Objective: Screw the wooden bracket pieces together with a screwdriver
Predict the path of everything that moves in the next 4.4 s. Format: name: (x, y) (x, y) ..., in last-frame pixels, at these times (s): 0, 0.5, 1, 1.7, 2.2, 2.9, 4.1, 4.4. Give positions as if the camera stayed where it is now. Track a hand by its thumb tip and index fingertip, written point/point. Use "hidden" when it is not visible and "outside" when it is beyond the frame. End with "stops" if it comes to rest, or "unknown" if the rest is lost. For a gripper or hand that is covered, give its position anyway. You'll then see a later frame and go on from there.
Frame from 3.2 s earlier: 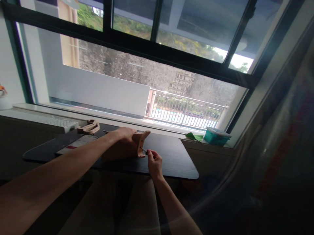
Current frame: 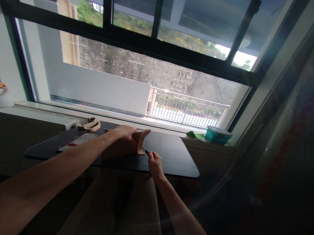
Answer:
right hand: (150, 152)/(147, 154) (145, 154)/(144, 154) (149, 150)/(148, 150) (147, 151)/(146, 152) (147, 154)/(145, 152) (148, 151)/(147, 151) (147, 154)/(145, 151) (145, 154)/(143, 150)

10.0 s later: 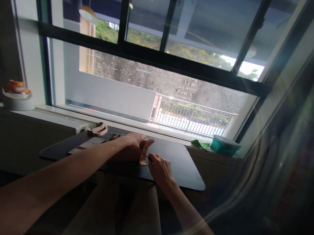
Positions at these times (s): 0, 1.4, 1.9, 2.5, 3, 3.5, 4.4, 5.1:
black-handled screwdriver: (149, 158) (151, 151) (151, 150) (152, 151) (151, 152) (152, 151) (152, 149) (152, 149)
wooden board and bracket assembly: (130, 152) (130, 165) stops
left hand: (142, 154)/(144, 144) (146, 161)/(147, 161) (146, 161)/(147, 161) (146, 162)/(148, 161) (146, 162)/(148, 160) (148, 160)/(148, 161) (147, 155)/(147, 160) (145, 157)/(149, 159)
right hand: (151, 160)/(150, 160) (149, 146)/(153, 148) (149, 146)/(152, 147) (151, 145)/(153, 146) (148, 148)/(152, 149) (151, 144)/(153, 143) stops

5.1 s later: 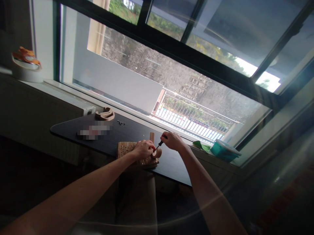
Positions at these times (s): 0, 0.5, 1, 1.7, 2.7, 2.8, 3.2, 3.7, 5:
black-handled screwdriver: (160, 143) (161, 143) (159, 145) (160, 148) (157, 145) (157, 145) (154, 145) (155, 149) (153, 139)
wooden board and bracket assembly: (138, 155) (139, 155) (139, 156) (145, 148) (154, 150) stops
left hand: (152, 150)/(155, 152) (154, 151)/(155, 152) (154, 152)/(155, 151) (141, 156)/(145, 157) (148, 158)/(149, 151) stops
right hand: (161, 138)/(162, 139) (161, 136)/(164, 140) (159, 137)/(160, 139) (161, 142)/(162, 145) (159, 133)/(158, 138) (160, 134)/(159, 138) (155, 133)/(155, 136) (153, 144)/(155, 146) (153, 137)/(153, 139)

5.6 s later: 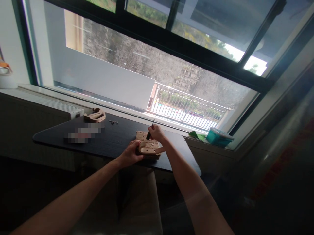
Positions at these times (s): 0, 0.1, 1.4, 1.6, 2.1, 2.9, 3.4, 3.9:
black-handled screwdriver: (151, 131) (146, 135) (152, 142) (151, 144) stops
right hand: (146, 131)/(147, 135) (145, 134)/(145, 136) (153, 145)/(150, 144) (152, 145)/(148, 147) (150, 145)/(148, 144) (149, 142)/(145, 142) (150, 143)/(149, 139) (150, 142)/(149, 141)

